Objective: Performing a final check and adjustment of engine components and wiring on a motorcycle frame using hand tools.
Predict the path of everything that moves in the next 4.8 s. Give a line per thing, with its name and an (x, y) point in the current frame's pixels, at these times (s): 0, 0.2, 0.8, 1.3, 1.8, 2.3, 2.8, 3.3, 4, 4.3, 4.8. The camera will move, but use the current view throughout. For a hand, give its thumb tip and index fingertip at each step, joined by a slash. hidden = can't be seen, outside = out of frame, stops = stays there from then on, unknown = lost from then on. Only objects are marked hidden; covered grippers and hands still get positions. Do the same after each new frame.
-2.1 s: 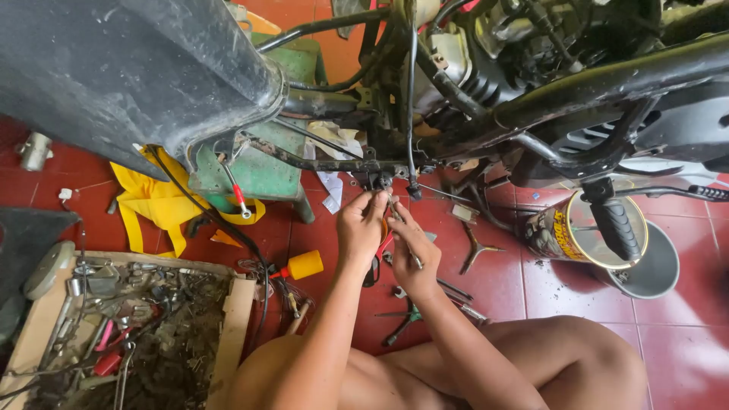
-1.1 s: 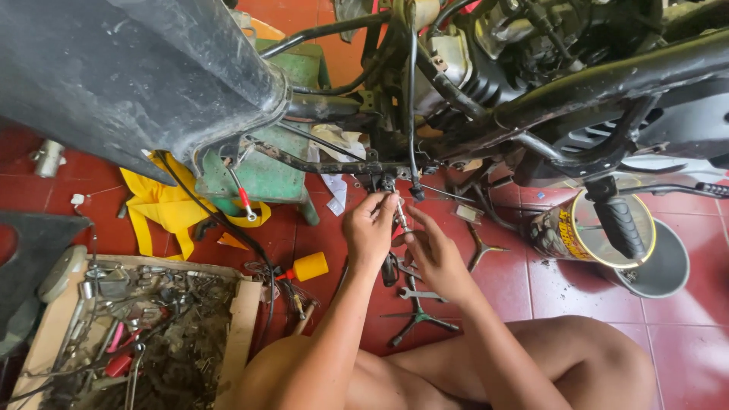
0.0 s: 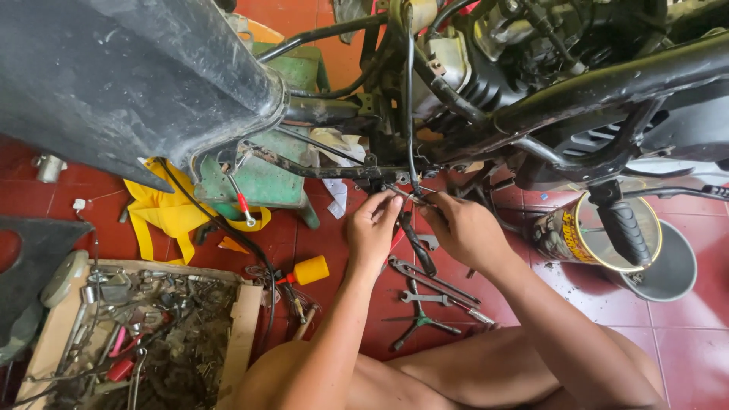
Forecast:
long thin metal rod tool: (419, 202) (416, 196) (415, 192) (408, 190) (417, 216) (405, 260) (409, 269) (411, 260) (404, 257) (406, 249) (420, 246)
small metal spring: (393, 198) (397, 199) (416, 210) (404, 201) (344, 185) (327, 225) (317, 250) (360, 251) (375, 229) (386, 209) (387, 201)
black motorcycle side stand: (415, 239) (429, 233) (448, 229) (454, 224) (381, 234) stops
left hand: (398, 200)/(396, 193) (397, 200)/(395, 193) (427, 219)/(424, 209) (416, 206)/(412, 204) (354, 184)/(350, 182) (320, 232)/(311, 230) (324, 261)/(314, 258) (355, 254)/(357, 245) (373, 221)/(375, 217) (388, 215)/(381, 196) (399, 208)/(384, 193)
right hand: (426, 212)/(429, 206) (424, 202)/(430, 195) (418, 195)/(428, 194) (423, 190)/(428, 190) (419, 226)/(420, 217) (410, 268)/(411, 264) (410, 274)/(410, 271) (415, 266)/(415, 263) (407, 262)/(406, 261) (410, 258)/(408, 253) (406, 251)/(408, 246)

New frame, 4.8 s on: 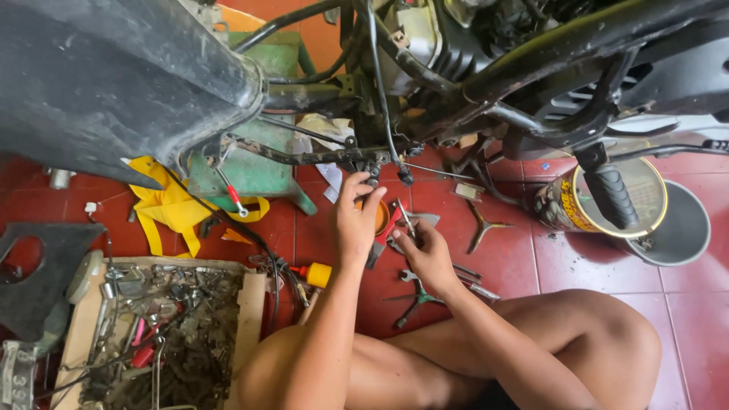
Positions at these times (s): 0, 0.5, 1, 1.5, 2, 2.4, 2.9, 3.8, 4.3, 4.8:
long thin metal rod tool: (409, 225) (400, 216) (397, 215) (395, 212) (394, 212) (395, 214) (415, 197) (381, 182) (394, 179) (401, 178)
small metal spring: (371, 183) (373, 177) (377, 180) (381, 188) (381, 193) (380, 195) (378, 193) (376, 196) (382, 198) (387, 197)
black motorcycle side stand: (375, 233) (391, 236) (395, 240) (398, 235) (398, 239) (398, 239) (396, 237) (395, 244) (393, 239) (403, 236)
left hand: (383, 189)/(368, 176) (389, 184)/(372, 165) (391, 188)/(369, 166) (390, 201)/(356, 177) (387, 204)/(383, 192) (386, 203)/(381, 193) (386, 200)/(382, 191) (388, 202)/(383, 195) (393, 201)/(388, 194) (397, 201)/(390, 192)
right hand: (396, 232)/(398, 227) (386, 224)/(389, 225) (386, 219)/(386, 228) (382, 211)/(381, 226) (385, 215)/(385, 228) (381, 211)/(379, 225) (424, 206)/(415, 210) (389, 191)/(392, 188) (399, 190)/(405, 185) (395, 181)/(402, 179)

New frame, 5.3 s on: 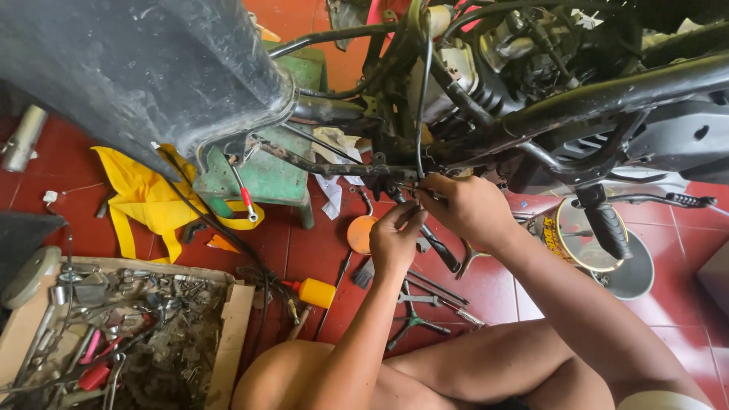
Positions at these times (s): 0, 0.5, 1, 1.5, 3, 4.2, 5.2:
small metal spring: (412, 208) (412, 204) (412, 200) (411, 199) (407, 195) stops
black motorcycle side stand: (435, 241) (442, 222) (450, 221) (472, 233) (463, 231) (454, 234) (451, 224)
left hand: (425, 214)/(418, 204) (430, 207)/(426, 197) (431, 203)/(424, 195) (428, 203)/(424, 196) (415, 195)/(420, 196) stops
right hand: (422, 196)/(427, 190) (419, 195)/(429, 187) (409, 191)/(422, 183) stops

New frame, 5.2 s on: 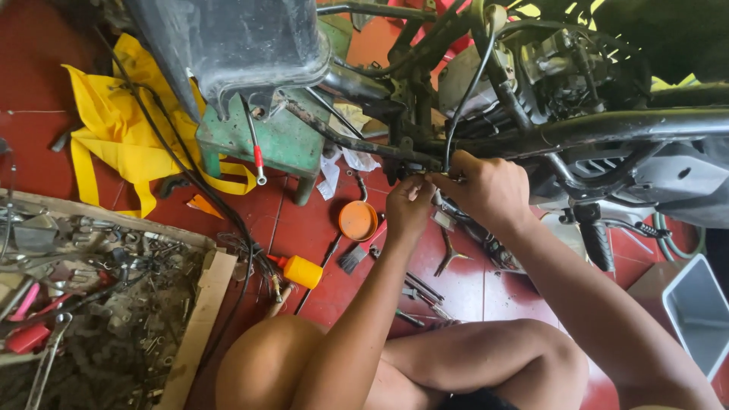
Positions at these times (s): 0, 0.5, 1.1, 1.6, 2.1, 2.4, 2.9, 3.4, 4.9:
black motorcycle side stand: (461, 218) (457, 215) (459, 215) (462, 218) (461, 214) (455, 213) (443, 212) (441, 208) hidden
left hand: (430, 181)/(436, 184) (410, 183)/(404, 189) (426, 169)/(424, 166) (426, 173)/(426, 167) (422, 177)/(423, 164) (423, 175)/(424, 165) (428, 178)/(426, 170) (426, 180)/(431, 174) (423, 182)/(418, 166)
right hand: (435, 180)/(463, 178) (438, 183)/(463, 176) (441, 180)/(460, 173) (443, 178)/(458, 174) (441, 176)/(447, 172) (440, 177)/(446, 173) (439, 184)/(453, 176) (439, 186)/(454, 182) (440, 184)/(448, 189)

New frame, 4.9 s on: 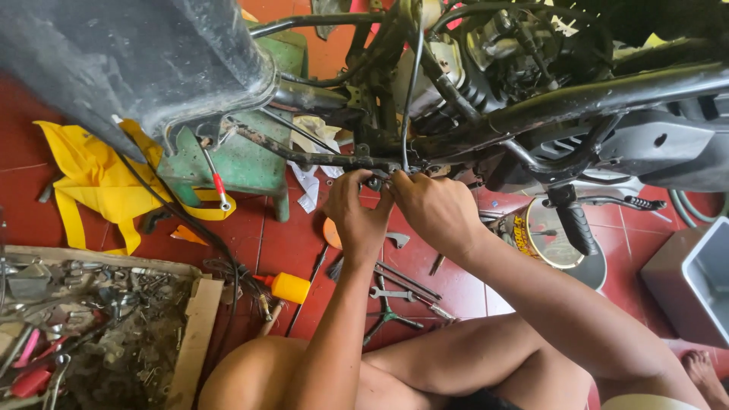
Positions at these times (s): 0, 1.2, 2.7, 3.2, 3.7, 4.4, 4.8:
long thin metal rod tool: (391, 180) (396, 235) (410, 244) (400, 241) (395, 238) (408, 254) (412, 245)
small metal spring: (379, 182) hidden (343, 240) (378, 220) (372, 215) (378, 206) (378, 199)
black motorcycle side stand: hidden (382, 225) (382, 225) (382, 225) (382, 225) (386, 233) (393, 237)
left hand: (383, 190)/(373, 175) (323, 199)/(329, 189) (342, 252)/(338, 241) (375, 224)/(383, 213) (377, 218)/(372, 210) (386, 213)/(377, 209) (384, 210)/(377, 206)
right hand: (398, 189)/(409, 193) (404, 243)/(400, 241) (418, 254)/(412, 253) (410, 250)/(403, 250) (406, 246)/(400, 247) (387, 268)/(391, 260) (408, 255)/(408, 250)

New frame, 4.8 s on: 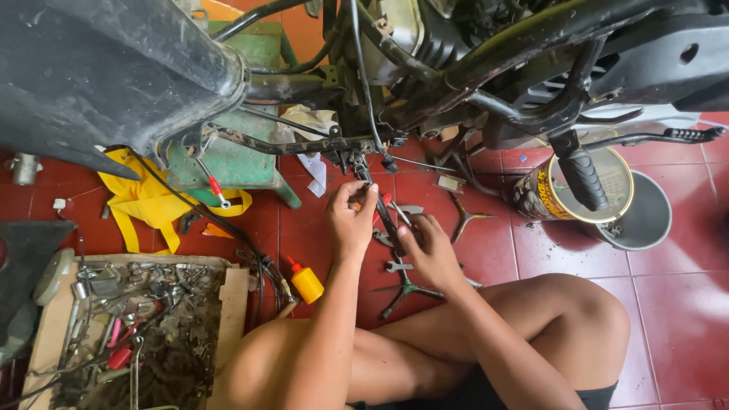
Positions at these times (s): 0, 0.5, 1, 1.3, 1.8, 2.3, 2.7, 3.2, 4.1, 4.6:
long thin metal rod tool: (406, 220) (376, 184) (376, 179) (373, 170) (370, 169) (377, 169) (370, 167) (367, 188) (374, 170) (364, 168)
black motorcycle side stand: (384, 214) (384, 218) (385, 216) (394, 225) (390, 220) (389, 217) (387, 217) (384, 223) stops
left hand: (373, 188)/(366, 185) (372, 187)/(364, 185) (377, 188)/(369, 189) (378, 189)/(372, 192) (379, 185)/(374, 185) (379, 178)/(380, 182) (378, 177)/(384, 176) (372, 180)/(373, 173) (376, 175)/(380, 174) (374, 174)/(379, 175)
right hand: (400, 231)/(403, 225) (384, 195)/(384, 187) (383, 187)/(384, 180) (379, 177)/(381, 170) (381, 178)/(381, 176) (380, 176)/(381, 171) (384, 178)/(377, 175) (378, 202)/(377, 191) (379, 179)/(380, 174) (384, 178)/(370, 170)

